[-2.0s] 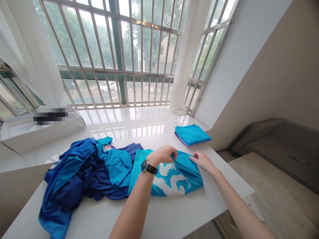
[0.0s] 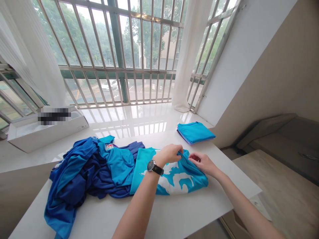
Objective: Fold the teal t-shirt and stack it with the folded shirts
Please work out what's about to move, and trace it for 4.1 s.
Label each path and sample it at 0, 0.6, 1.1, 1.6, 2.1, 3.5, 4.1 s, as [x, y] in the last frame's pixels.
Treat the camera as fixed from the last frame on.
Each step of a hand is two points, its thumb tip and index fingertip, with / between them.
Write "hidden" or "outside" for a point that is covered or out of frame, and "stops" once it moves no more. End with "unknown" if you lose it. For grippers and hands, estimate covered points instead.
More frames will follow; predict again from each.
left hand: [178, 156]/[183, 155] [179, 155]/[183, 153] [181, 155]/[185, 154] [185, 150]/[187, 148] [189, 151]/[187, 147] [152, 167]/[146, 154] [150, 201]/[150, 175]
right hand: [189, 159]/[189, 160] [189, 155]/[191, 157] [185, 156]/[188, 157] [192, 160]/[192, 165] [196, 164]/[197, 167] [183, 168]/[185, 154] [194, 191]/[188, 170]

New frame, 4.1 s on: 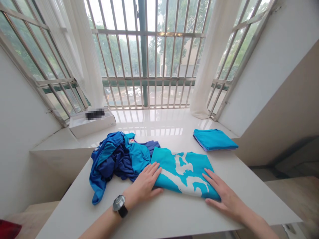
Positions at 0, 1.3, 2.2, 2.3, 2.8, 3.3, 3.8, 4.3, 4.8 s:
teal t-shirt with white print: [182, 173] [197, 173] [190, 177] [190, 176] [190, 178] [194, 180] [176, 178] [176, 180] [179, 183]
left hand: [162, 192]/[163, 170] [157, 153]/[159, 155] [162, 158]/[158, 151] [163, 165]/[158, 152] [163, 180]/[160, 174] [169, 186]/[165, 173] [169, 186]/[167, 177] [169, 178]/[165, 179] [169, 184]/[163, 187]
right hand: [207, 198]/[202, 175] [238, 162]/[231, 157] [211, 164]/[213, 167] [212, 171]/[214, 172] [220, 181]/[220, 181] [222, 179]/[222, 179] [176, 178]/[173, 175] [185, 172]/[177, 163] [176, 160]/[174, 158]

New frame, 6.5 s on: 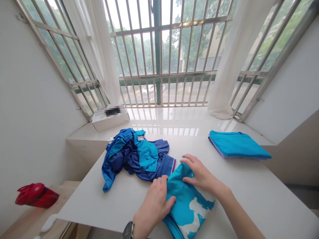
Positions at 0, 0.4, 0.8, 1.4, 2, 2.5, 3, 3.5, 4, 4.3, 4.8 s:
teal t-shirt with white print: [187, 200] [187, 198] [191, 210] [199, 213] [191, 177] [192, 170] [191, 167] stops
left hand: [173, 198]/[170, 179] [166, 200]/[174, 185] [165, 233]/[175, 222] [173, 197]/[175, 200] [178, 153]/[177, 150] [181, 162]/[179, 149] [190, 169]/[185, 155] [184, 158]/[182, 149] [189, 166]/[189, 154] [189, 167]/[189, 154] [191, 165]/[192, 152]
right hand: [184, 178]/[179, 164] [192, 235]/[184, 209] unknown

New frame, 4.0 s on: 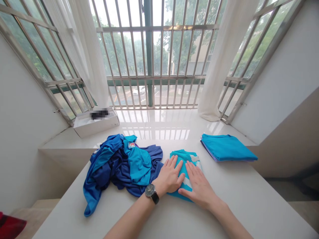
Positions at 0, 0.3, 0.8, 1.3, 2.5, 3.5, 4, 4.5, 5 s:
left hand: [184, 175]/[183, 161] [184, 176]/[182, 161] [186, 173]/[186, 159] [186, 174]/[181, 156] [191, 180]/[185, 164] [184, 187]/[181, 170] [185, 188]/[181, 168] [183, 186]/[180, 168] [177, 181]/[178, 166]
right hand: [178, 189]/[185, 165] [180, 175]/[183, 160] [181, 173]/[183, 159] [181, 171]/[187, 158] [184, 191]/[184, 166] [187, 190]/[182, 176] [187, 193]/[183, 176] [188, 190]/[183, 176] [178, 175]/[177, 163]

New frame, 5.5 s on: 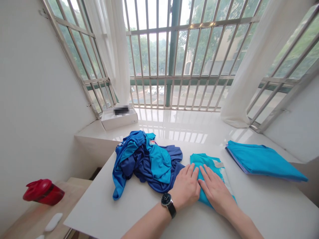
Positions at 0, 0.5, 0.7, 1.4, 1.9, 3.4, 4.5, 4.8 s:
teal t-shirt with white print: [208, 178] [208, 178] [208, 179] [234, 191] [248, 218] outside [256, 202] [242, 183]
left hand: [201, 183]/[200, 168] [198, 181]/[196, 167] [189, 164]/[194, 160] [201, 188]/[196, 170] [203, 197]/[201, 181] outside [279, 200]/[251, 172] [227, 165]/[225, 154]
right hand: [199, 182]/[199, 168] [201, 179]/[199, 169] [197, 193]/[198, 176] [285, 200]/[266, 188] outside outside [230, 226]/[239, 211] [286, 227]/[278, 209]

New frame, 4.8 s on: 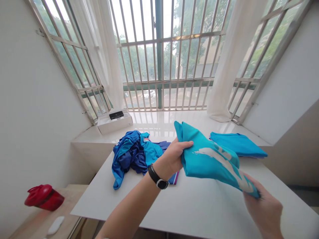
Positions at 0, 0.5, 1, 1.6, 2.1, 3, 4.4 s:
teal t-shirt with white print: [213, 159] [206, 192] [203, 193] [201, 191] [203, 193] [200, 189] [201, 190]
left hand: [195, 142]/[196, 136] [174, 171]/[177, 165] [176, 164]/[173, 151] [176, 163]/[175, 154] [175, 163]/[175, 154] [173, 161]/[175, 155] [173, 160]/[176, 155]

